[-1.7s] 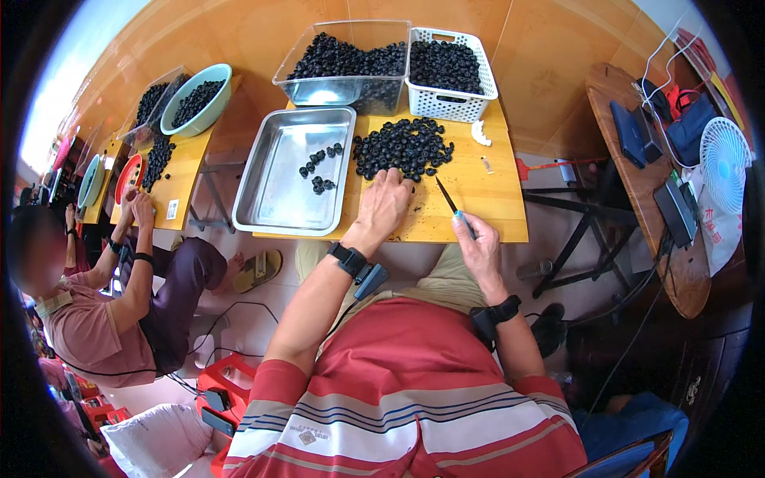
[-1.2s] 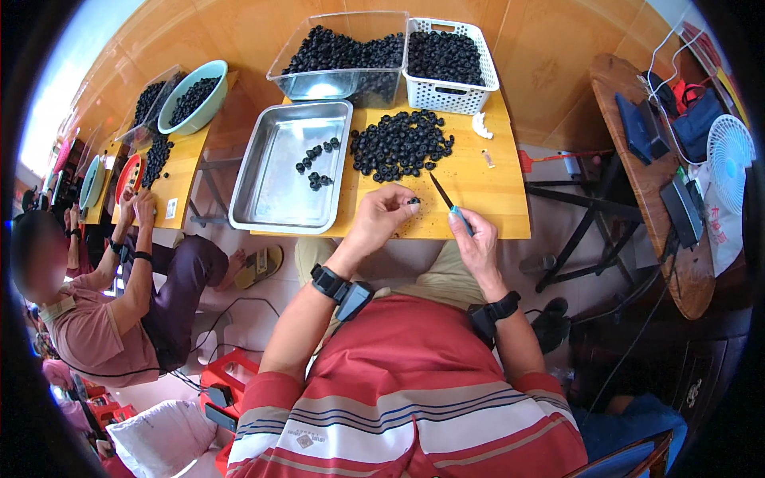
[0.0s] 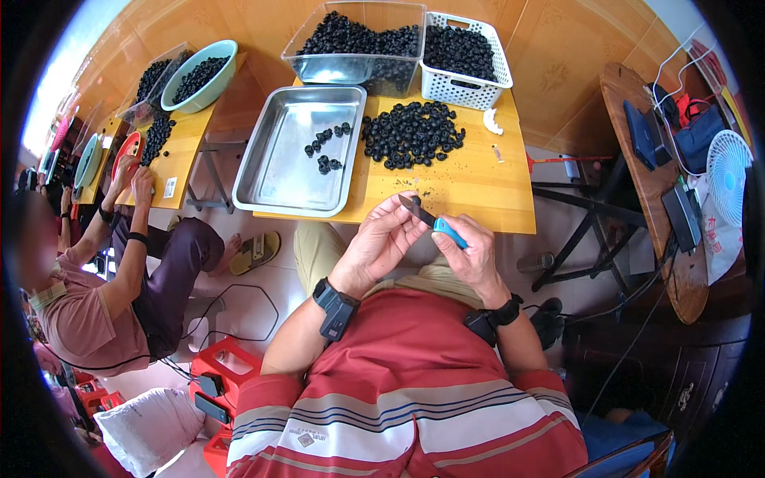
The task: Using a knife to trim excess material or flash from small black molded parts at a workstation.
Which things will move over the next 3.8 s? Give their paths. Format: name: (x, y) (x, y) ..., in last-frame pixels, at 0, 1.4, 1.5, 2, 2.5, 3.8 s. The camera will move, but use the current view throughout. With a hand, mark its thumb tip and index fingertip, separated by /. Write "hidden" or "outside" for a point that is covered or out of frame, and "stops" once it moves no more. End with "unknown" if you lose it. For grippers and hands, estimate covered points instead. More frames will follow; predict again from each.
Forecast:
knife with blue handle: (436, 223) (430, 206) (428, 203) (460, 200) (472, 208) (457, 209)
small black molded part: (415, 201) (418, 218) (418, 221) (318, 179) stops
left hand: (401, 208)/(411, 193) (406, 219)/(417, 207) (407, 223)/(417, 212) (321, 185)/(318, 174) (391, 162)/(394, 154) (403, 198)/(404, 191)
right hand: (435, 235)/(441, 220) (425, 221)/(427, 212) (425, 216)/(424, 211) (453, 209)/(451, 212) (465, 216)/(463, 216) (452, 219)/(453, 220)

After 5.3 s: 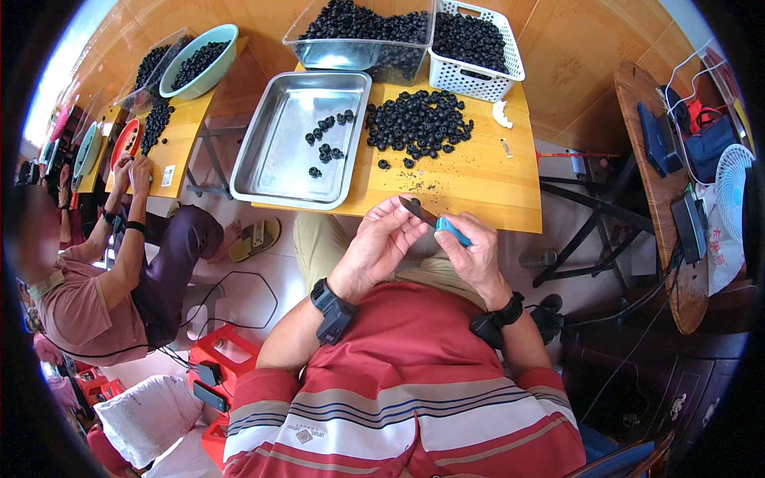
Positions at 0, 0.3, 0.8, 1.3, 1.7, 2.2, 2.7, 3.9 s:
knife with blue handle: (439, 222) (455, 201) (468, 190) (467, 189) (467, 190) (458, 197) (449, 203) (440, 212)
small black molded part: (414, 203) (415, 212) (332, 180) (281, 192) stops
small black molded part: (384, 164) (384, 164) (384, 164) (392, 169) (399, 173) (407, 179) (411, 184) (415, 190)
left hand: (402, 204)/(407, 203) (402, 212)/(412, 204) (330, 184)/(329, 177) (378, 173)/(383, 165) (387, 181)/(391, 174) (401, 174)/(403, 173) (400, 183)/(405, 178) (406, 193)/(411, 187)
right hand: (436, 232)/(441, 218) (455, 212)/(456, 205) (469, 196)/(466, 195) (469, 195)/(467, 195) (469, 195)/(465, 196) (461, 204)/(459, 202) (451, 211)/(447, 208) (439, 222)/(441, 213)

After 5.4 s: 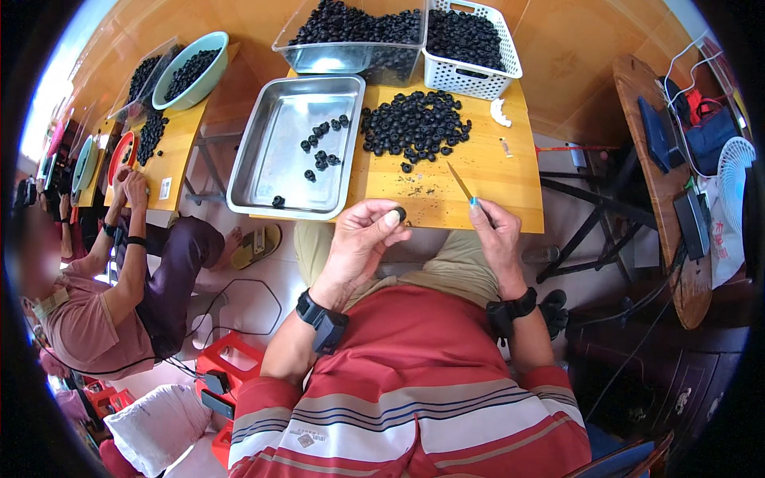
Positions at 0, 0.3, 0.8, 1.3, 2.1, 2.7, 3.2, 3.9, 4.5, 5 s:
knife with blue handle: (472, 200) (471, 195) (466, 194) (465, 195) (449, 212) (474, 193) (470, 192) (467, 194) (467, 194) (456, 202)
small black molded part: (399, 214) (334, 194) (323, 176) stops
small black molded part: (406, 167) (406, 167) (407, 168) (408, 183) (421, 185) (426, 205) (327, 181) (328, 199) stops
left hand: (391, 218)/(396, 207) (335, 203)/(331, 193) (406, 177)/(400, 171) (409, 188)/(405, 181) (410, 189)/(418, 179) (415, 206)/(425, 195) (323, 194)/(321, 183) (378, 159)/(381, 151) (399, 191)/(403, 179) (401, 185)/(404, 176)
right hand: (472, 208)/(470, 204) (469, 202)/(466, 199) (467, 201)/(465, 200) (466, 203)/(463, 200) (451, 222)/(450, 214) (475, 201)/(471, 197) (471, 198)/(468, 198) (467, 202)/(467, 199) (467, 203)/(466, 199) (457, 211)/(457, 207)

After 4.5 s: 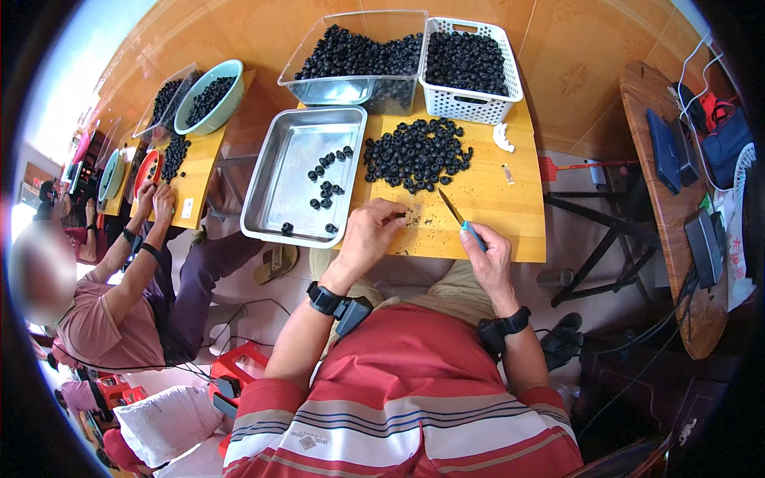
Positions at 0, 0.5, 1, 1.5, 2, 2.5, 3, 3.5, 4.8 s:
knife with blue handle: (464, 223) (452, 233) (436, 243) (436, 246) (432, 236) (435, 217) (459, 212) stops
small black molded part: (400, 214) (405, 215) (406, 215) (404, 224) (406, 235) (395, 254) hidden hidden (339, 201)
left hand: (398, 221)/(401, 209) (398, 215)/(401, 207) (393, 220)/(398, 213) (393, 228)/(399, 220) (392, 237)/(400, 229) (385, 256)/(390, 247) (353, 217)/(350, 208) (374, 187)/(371, 180) (414, 201)/(415, 195)
right hand: (463, 233)/(464, 228) (451, 242)/(453, 236) (437, 254)/(439, 244) (435, 257)/(441, 245) (431, 248)/(433, 240) (426, 228)/(428, 226) (451, 223)/(452, 223) (451, 230)/(454, 226) (458, 229)/(455, 226)

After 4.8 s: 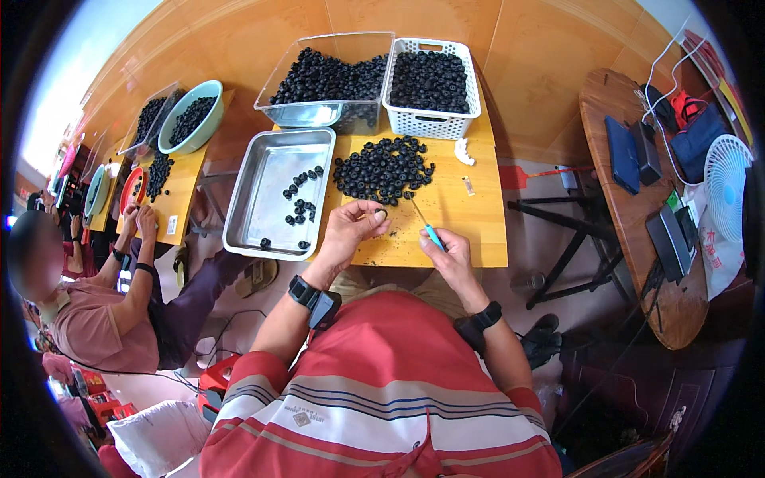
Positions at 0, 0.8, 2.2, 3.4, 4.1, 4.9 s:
knife with blue handle: (427, 226) (398, 234) (426, 222) (423, 224) stops
small black molded part: (381, 214) (365, 208) (343, 244) hidden hidden (304, 225)
left hand: (379, 215)/(380, 209) (353, 212)/(362, 202) (335, 242)/(345, 237) (331, 200)/(332, 189) (336, 168)/(345, 160) (341, 172)/(345, 161)
right hand: (422, 238)/(419, 236) (396, 246)/(402, 234) (421, 231)/(424, 226) (421, 231)/(423, 230) (419, 238)/(421, 233) (417, 237)/(421, 233)

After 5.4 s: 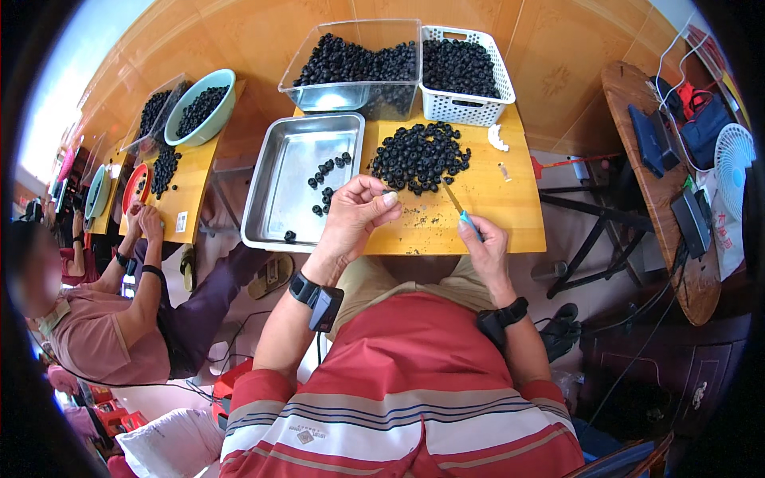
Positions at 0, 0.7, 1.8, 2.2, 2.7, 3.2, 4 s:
knife with blue handle: (463, 214) (449, 232) (453, 224) stops
small black molded part: (388, 194) (410, 208) (410, 221) (378, 232) hidden hidden (340, 227)
left hand: (388, 195)/(384, 190) (400, 212)/(406, 202) (398, 222)/(407, 212) (375, 238)/(374, 228) (367, 213)/(368, 203) (381, 193)/(383, 188) (406, 223)/(407, 214)
right hand: (461, 224)/(460, 221) (449, 244)/(449, 236) (453, 234)/(452, 228) stops

